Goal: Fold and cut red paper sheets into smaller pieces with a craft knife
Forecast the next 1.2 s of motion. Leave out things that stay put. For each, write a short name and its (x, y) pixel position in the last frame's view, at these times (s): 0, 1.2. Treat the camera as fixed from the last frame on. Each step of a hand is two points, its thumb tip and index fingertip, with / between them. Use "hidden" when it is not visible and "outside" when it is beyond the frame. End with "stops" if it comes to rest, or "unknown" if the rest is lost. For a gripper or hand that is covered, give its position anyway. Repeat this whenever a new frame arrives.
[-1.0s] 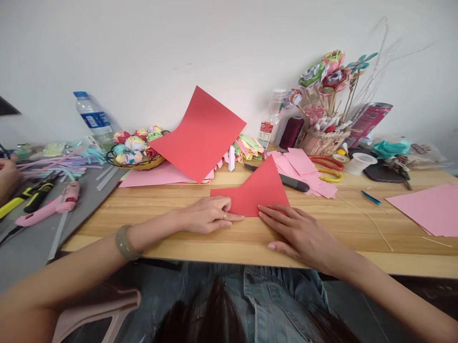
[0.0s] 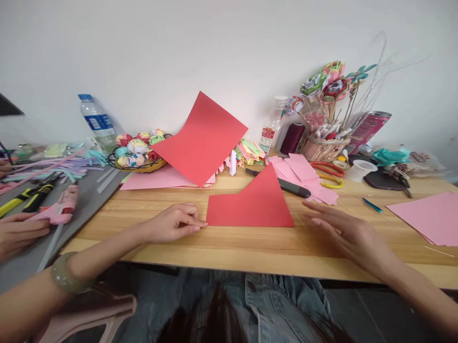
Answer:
red paper sheet, folded and cut to a triangle: (259, 204) (274, 233)
dark green craft knife: (286, 186) (373, 204)
left hand: (199, 227)/(205, 230) (280, 243)/(296, 211)
right hand: (313, 220)/(300, 211) (373, 218)/(377, 221)

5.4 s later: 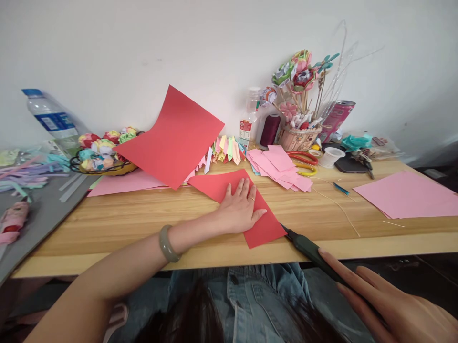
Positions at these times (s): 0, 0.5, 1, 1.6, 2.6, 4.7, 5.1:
dark green craft knife: hidden hidden (298, 228) (280, 203) (271, 184) (292, 198) (292, 198)
red rectangular paper piece: hidden hidden hidden hidden hidden (448, 189) (396, 191)

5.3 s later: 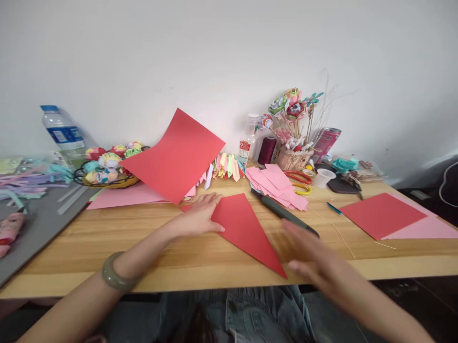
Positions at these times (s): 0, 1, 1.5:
red paper sheet, folded and cut to a triangle: (240, 224) (229, 222) (228, 232)
dark green craft knife: (287, 216) (299, 222) (293, 272)
left hand: (223, 228)/(222, 197) (222, 246)/(234, 225) (240, 230)/(247, 212)
right hand: (293, 258)/(284, 226) (307, 232)/(301, 215) (310, 291)/(292, 264)

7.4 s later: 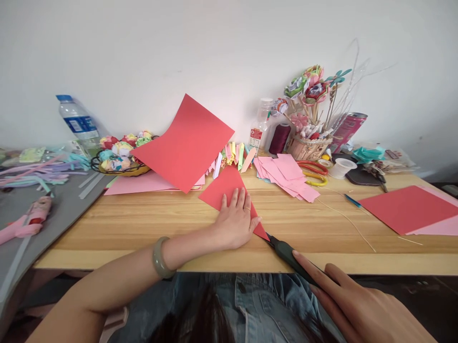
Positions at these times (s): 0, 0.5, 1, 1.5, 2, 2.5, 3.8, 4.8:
red paper sheet, folded and cut to a triangle: (230, 195) (230, 195) (230, 195) (230, 195) (238, 218) stops
dark green craft knife: hidden (289, 248) (278, 229) (272, 214) (273, 226) (268, 220) (259, 205) (258, 204)

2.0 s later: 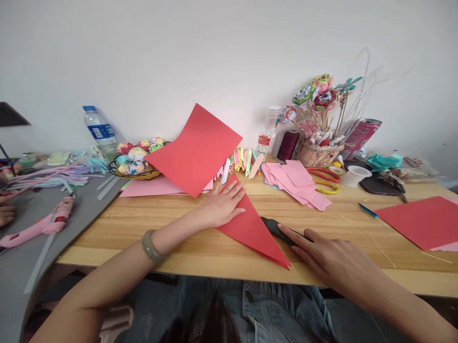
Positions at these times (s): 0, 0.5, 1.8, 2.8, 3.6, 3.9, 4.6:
dark green craft knife: (282, 233) (275, 228) (266, 212) (265, 211) (262, 209) (257, 205) (246, 189)
right hand: (298, 245)/(280, 224) (288, 238)/(273, 217) (275, 220)/(264, 203) (272, 218)/(263, 201) (268, 216)/(260, 199) (263, 210)/(256, 194) (247, 192)/(246, 180)

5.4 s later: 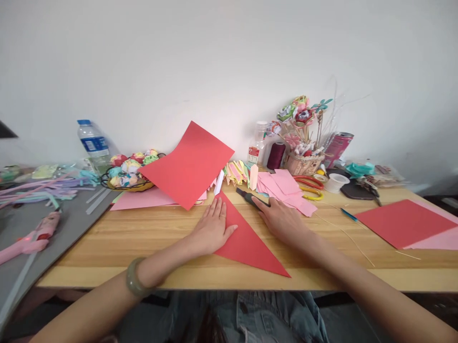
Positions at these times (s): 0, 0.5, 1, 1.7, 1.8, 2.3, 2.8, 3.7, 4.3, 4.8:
red paper sheet, folded and cut to a triangle: (242, 243) (229, 241) (275, 181) (247, 174) (249, 174) (311, 141) (257, 171) (251, 178) (241, 178) (288, 148)
dark green craft knife: (258, 203) (282, 220) stops
red paper triangle: hidden hidden hidden hidden (237, 182) (239, 172) (227, 171) (246, 181) (234, 178) (226, 164)
left hand: (236, 225)/(225, 204) (219, 206)/(219, 192) unknown
right hand: (261, 209)/(254, 196) (264, 296)/(250, 257) (308, 200)/(299, 198) (262, 184)/(260, 180) (262, 183)/(260, 180) (310, 163)/(309, 159) (271, 180)/(273, 187) (267, 184)/(265, 183) (256, 196)/(254, 198) (284, 173)/(283, 174)

